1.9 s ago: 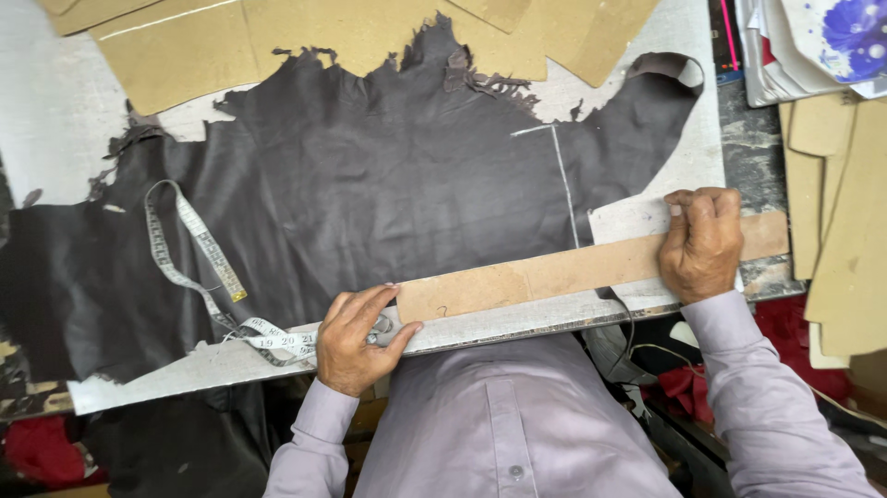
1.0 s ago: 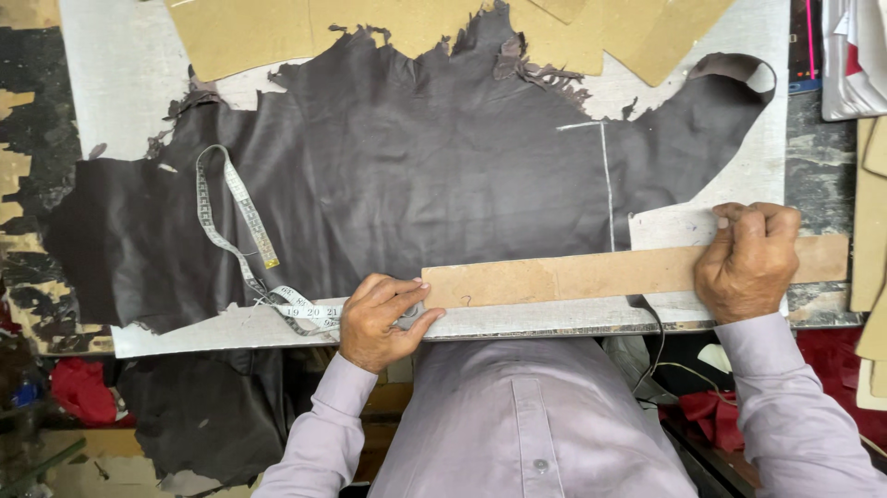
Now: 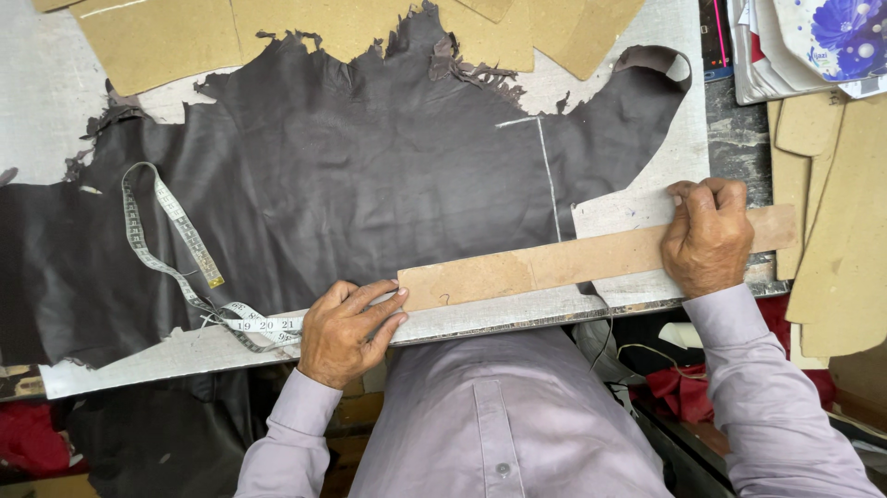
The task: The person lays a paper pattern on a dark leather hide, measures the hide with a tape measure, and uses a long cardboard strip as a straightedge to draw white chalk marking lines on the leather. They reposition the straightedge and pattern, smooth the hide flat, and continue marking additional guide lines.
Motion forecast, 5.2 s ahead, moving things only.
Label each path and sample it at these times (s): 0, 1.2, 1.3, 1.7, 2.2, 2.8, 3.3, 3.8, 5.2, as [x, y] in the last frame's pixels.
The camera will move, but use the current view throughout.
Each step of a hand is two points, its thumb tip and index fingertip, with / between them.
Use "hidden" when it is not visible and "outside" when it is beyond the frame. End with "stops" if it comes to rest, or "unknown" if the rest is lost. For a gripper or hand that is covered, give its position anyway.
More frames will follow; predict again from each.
right hand: [682, 193]/[677, 195] [695, 198]/[685, 199] [695, 197]/[686, 199] [695, 204]/[685, 200] [710, 214]/[699, 213] [650, 235]/[634, 232] stops

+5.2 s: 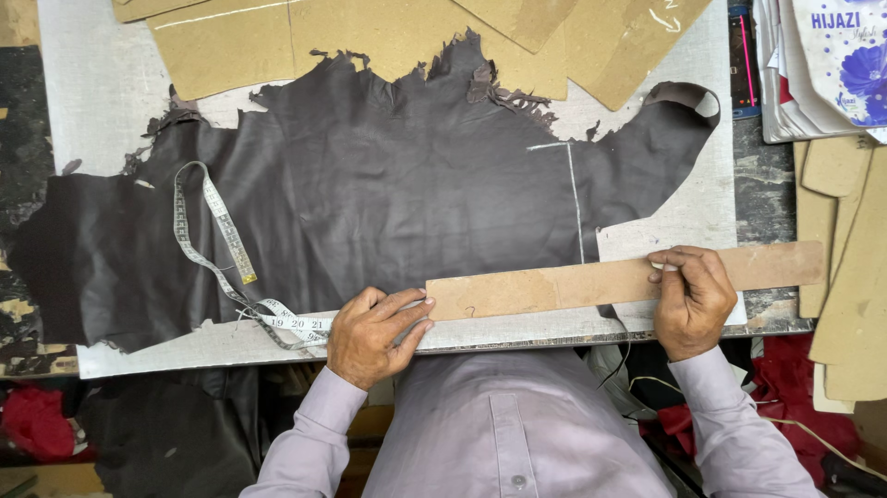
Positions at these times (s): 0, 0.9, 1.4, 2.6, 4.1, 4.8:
white tape measure: [212, 268] [231, 263] [237, 275] stops
small white chalk piece: [663, 266] [662, 265] [597, 257] [418, 309] hidden hidden
left hand: [431, 323]/[430, 304] [447, 338]/[440, 314] [463, 350]/[443, 320] [463, 355]/[442, 318] stops
right hand: [673, 262]/[656, 259] [670, 260]/[656, 264] [602, 263]/[594, 246] [436, 304]/[412, 306] [614, 312]/[628, 257] [614, 312]/[628, 257]

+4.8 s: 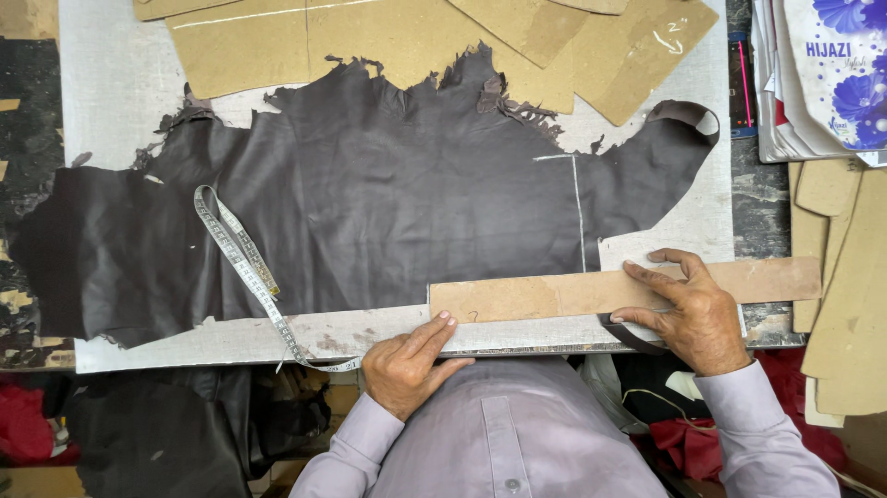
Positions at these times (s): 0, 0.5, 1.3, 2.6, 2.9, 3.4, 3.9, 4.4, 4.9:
long cardboard straightedge strip: [624, 290] [627, 290] [619, 286] [621, 287] [632, 264] [626, 185] [607, 195] [482, 305] [378, 361]
white tape measure: [245, 273] [245, 273] [245, 273] [245, 273] [245, 273] [245, 273] [242, 270] [224, 260] [209, 248]
left hand: [469, 361]/[448, 324] [470, 360]/[448, 324] [468, 366]/[445, 323] [466, 362]/[446, 324] [466, 367]/[444, 316] [434, 327]/[412, 297] [327, 264]/[314, 246] [334, 229]/[328, 187] [364, 232]/[361, 177]
right hand: [615, 319]/[629, 266] [615, 319]/[629, 267] [617, 309]/[630, 260] [614, 315]/[627, 264] [625, 291]/[643, 242] [621, 214]/[634, 162] [623, 228]/[661, 178] [473, 354]/[509, 329] [361, 364]/[406, 367]

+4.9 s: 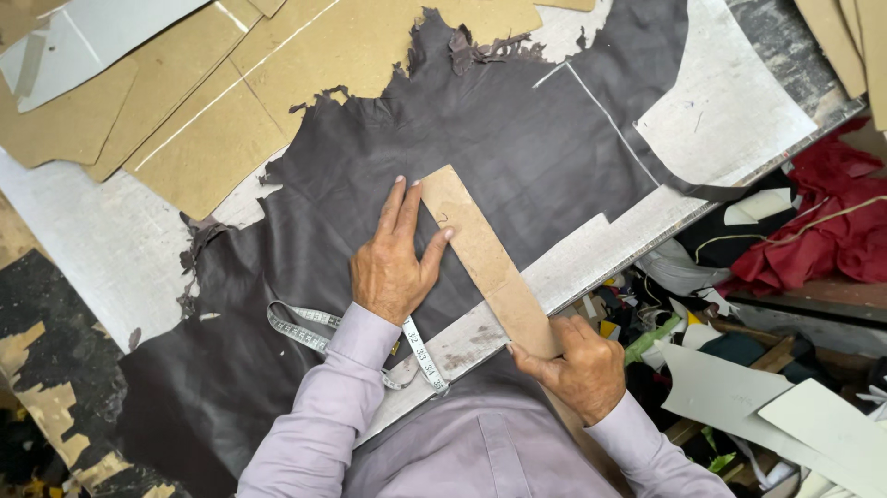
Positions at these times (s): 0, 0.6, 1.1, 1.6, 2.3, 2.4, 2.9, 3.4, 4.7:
long cardboard straightedge strip: [534, 336] [538, 331] [540, 327] [538, 328] [532, 319] [532, 316] [531, 314] [535, 324] [621, 117]
small white chalk piece: hidden hidden hidden [607, 300] [469, 161] [462, 159] [458, 159] [498, 231] hidden
left hand: [448, 232]/[415, 185] [469, 241]/[430, 188] [470, 238]/[433, 184] [470, 238]/[433, 185] [471, 240]/[432, 183] [472, 239]/[432, 182] [473, 237]/[432, 180] [473, 236]/[433, 180] [447, 229]/[409, 196]
right hand: [514, 349]/[554, 328] [521, 358]/[553, 310] [524, 355]/[551, 308] [596, 309]/[577, 289] [466, 164]/[462, 149] [461, 162]/[458, 147] [452, 159]/[449, 147] [503, 237]/[501, 224] [660, 37]/[648, 35]

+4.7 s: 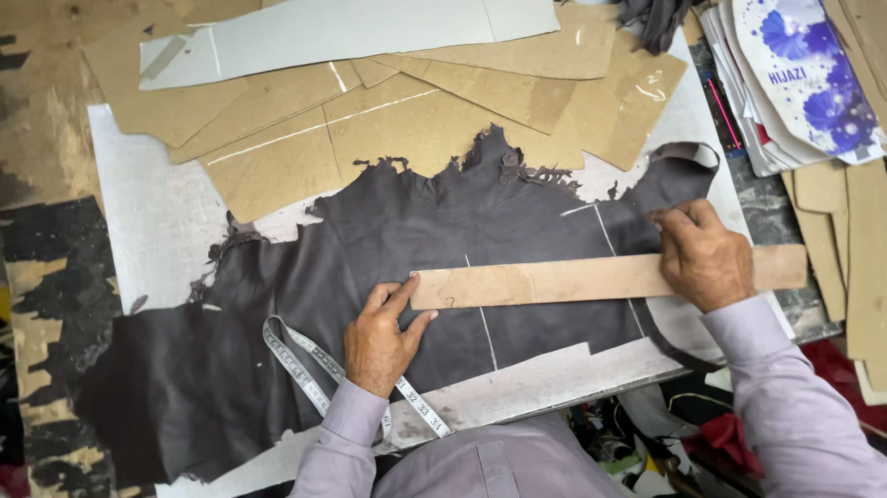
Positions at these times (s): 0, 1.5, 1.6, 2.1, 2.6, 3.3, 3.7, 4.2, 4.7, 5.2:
long cardboard straightedge strip: [610, 278] [586, 225] [584, 225] [582, 226] [582, 227] [580, 227] [584, 227] [598, 288] [576, 311] [574, 309]
small white chalk piece: hidden [637, 190] [636, 190] [584, 202] [576, 207] [453, 238] [559, 228] [613, 246] [469, 243] [467, 258]
left hand: [436, 315]/[415, 276] [459, 296]/[450, 270] [481, 297]/[465, 269] [492, 294]/[466, 267] [506, 298]/[473, 264] [502, 298]/[472, 264] [469, 293]/[430, 250] [476, 362]/[439, 344] [475, 369]/[435, 358] [473, 368]/[433, 360]
right hand: [661, 225]/[652, 220] [641, 188]/[638, 186] [641, 188]/[638, 186] [593, 205]/[583, 196] [581, 212]/[574, 201] [462, 240]/[453, 234] [562, 233]/[556, 223] [614, 257]/[611, 239] [467, 240]/[467, 236] [464, 254]/[468, 252]

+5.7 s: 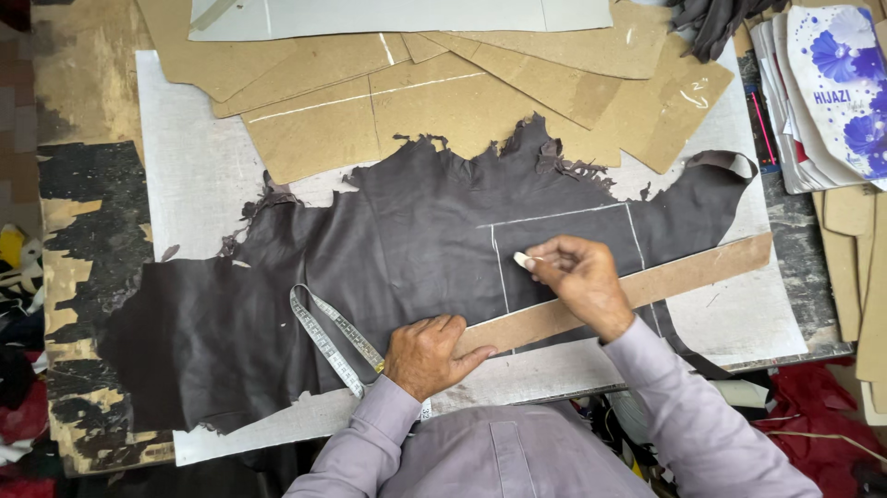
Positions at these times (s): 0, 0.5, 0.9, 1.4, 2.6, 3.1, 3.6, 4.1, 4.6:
long cardboard straightedge strip: [603, 300] [602, 297] [601, 296] [601, 311] [738, 199] [710, 193] [615, 285] [617, 309] [623, 310]
small white chalk piece: [524, 260] [500, 246] [494, 228] [675, 245] hidden hidden [663, 211] [671, 250] [669, 254]
left hand: [495, 351]/[455, 339] [493, 349]/[455, 337] [492, 349]/[454, 339] [489, 356]/[445, 358] [473, 326]/[449, 302] [473, 326]/[451, 302] [507, 356]/[479, 296] [515, 353]/[489, 311] [514, 355]/[490, 315]
right hand: [531, 264]/[529, 257] [501, 246]/[506, 247] [499, 226]/[503, 226] [685, 247]/[679, 236] [857, 187]/[860, 175] [868, 191]/[856, 181] [674, 213]/[667, 209] [680, 250]/[673, 246] [679, 256]/[672, 252]

